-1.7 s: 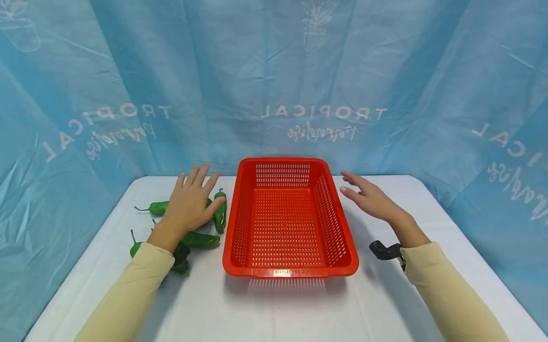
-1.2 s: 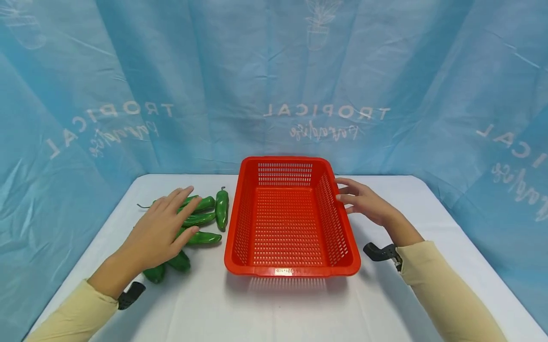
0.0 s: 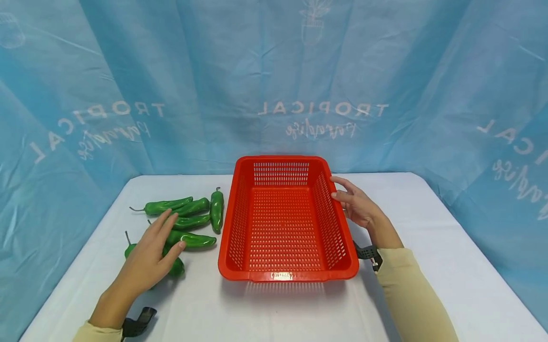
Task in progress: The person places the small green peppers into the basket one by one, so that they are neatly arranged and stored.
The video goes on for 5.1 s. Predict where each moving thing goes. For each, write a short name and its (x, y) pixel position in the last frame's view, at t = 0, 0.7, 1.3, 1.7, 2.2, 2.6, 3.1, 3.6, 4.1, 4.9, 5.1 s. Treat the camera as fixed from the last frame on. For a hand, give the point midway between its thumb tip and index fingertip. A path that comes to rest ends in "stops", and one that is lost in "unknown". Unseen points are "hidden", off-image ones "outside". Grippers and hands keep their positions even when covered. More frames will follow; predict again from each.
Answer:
green pepper: (191, 240) (191, 240) (193, 241) (193, 242) (194, 243) (195, 234) (188, 211) (193, 205) (213, 189) (291, 200) (294, 205)
left hand: (183, 228) (184, 227) (194, 242) (195, 242) (196, 243) (196, 236) (193, 214) (198, 208) (219, 188) (296, 200) (302, 207)

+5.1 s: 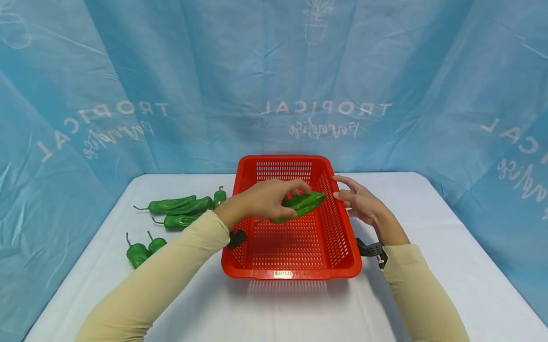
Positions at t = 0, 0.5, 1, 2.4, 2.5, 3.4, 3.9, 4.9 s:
green pepper: (298, 205) (306, 225) (307, 236) (302, 252) (302, 252) (301, 259) stops
left hand: (305, 207) (314, 226) (315, 238) (312, 253) (312, 253) (308, 260) (308, 265) (289, 225)

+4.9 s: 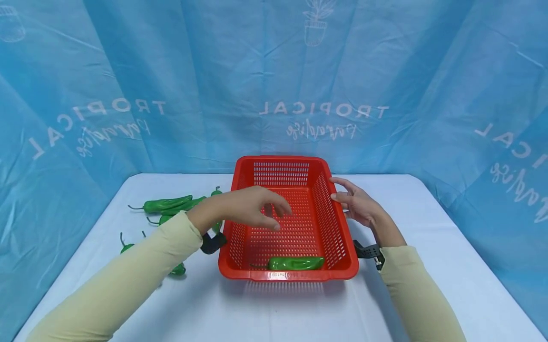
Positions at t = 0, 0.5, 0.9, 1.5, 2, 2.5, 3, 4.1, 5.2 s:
green pepper: (132, 252) (132, 252) (132, 252) (132, 252) (147, 268) (151, 264) (154, 266) (149, 271) (174, 222)
left hand: (286, 226) (224, 240) (181, 253) (152, 260) (146, 271) (155, 269) (153, 268) (150, 271) (172, 223)

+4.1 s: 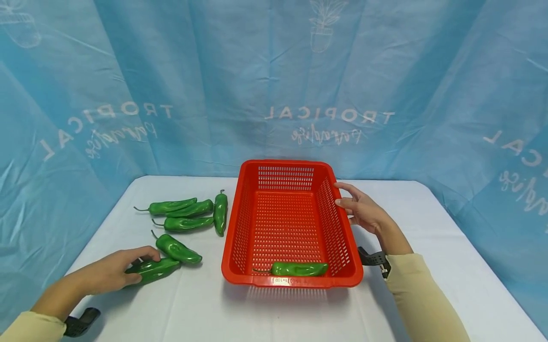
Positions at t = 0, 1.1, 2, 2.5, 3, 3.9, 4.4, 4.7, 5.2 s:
green pepper: (152, 272) (172, 227) (241, 192) (265, 207) (281, 212) (298, 226) (299, 233) (298, 240) (299, 248)
left hand: (153, 272) (176, 225) (245, 188) (270, 205) (286, 209) (305, 226) (307, 233) (305, 243) (307, 250)

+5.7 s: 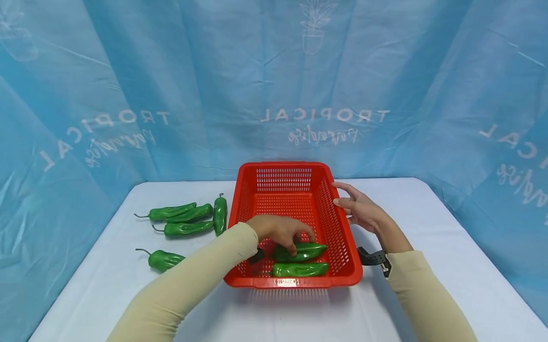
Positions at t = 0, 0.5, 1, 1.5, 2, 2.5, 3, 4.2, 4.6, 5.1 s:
green pepper: (170, 261) (170, 261) (170, 261) (170, 261) (170, 261) (170, 261) (170, 261) (173, 278) (175, 279) (174, 285)
left hand: (307, 252) (307, 253) (307, 254) (305, 238) (246, 232) (179, 245) (180, 255) (181, 276) (184, 277) (184, 279)

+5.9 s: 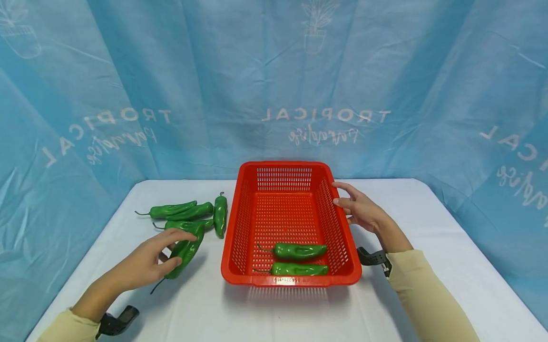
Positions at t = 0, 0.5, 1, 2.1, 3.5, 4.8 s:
green pepper: (184, 250) (195, 244) (209, 235) (260, 197) (298, 226) (298, 234)
left hand: (191, 251) (200, 245) (212, 237) (267, 197) (305, 226) (302, 233)

